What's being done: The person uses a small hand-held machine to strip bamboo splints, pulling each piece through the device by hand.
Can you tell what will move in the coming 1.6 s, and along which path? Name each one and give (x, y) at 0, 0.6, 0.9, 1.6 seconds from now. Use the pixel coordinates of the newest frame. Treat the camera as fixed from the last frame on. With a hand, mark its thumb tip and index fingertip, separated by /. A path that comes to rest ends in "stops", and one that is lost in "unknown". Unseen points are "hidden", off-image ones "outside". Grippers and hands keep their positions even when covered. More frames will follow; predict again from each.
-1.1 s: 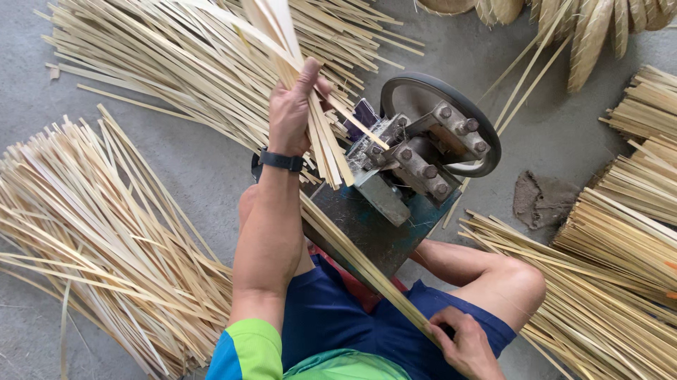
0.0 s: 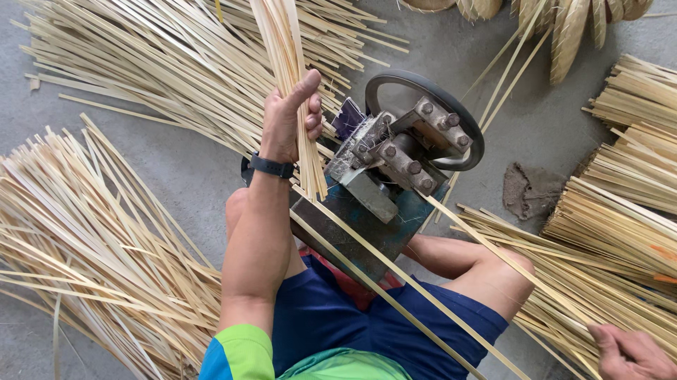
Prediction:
bundle of pale bamboo splints: (294, 90) (300, 90) (306, 90) (277, 92)
thin bamboo splint: (513, 264) (483, 236) (346, 123) hidden
thin bamboo splint: (407, 280) (407, 280) (399, 274) (503, 258)
left hand: (315, 78)/(314, 79) (327, 84)/(324, 76) (330, 86)/(330, 77) (287, 71)/(292, 80)
right hand: (593, 322)/(597, 323) (550, 288)/(563, 295) (439, 296)/(442, 288) (572, 309)/(578, 316)

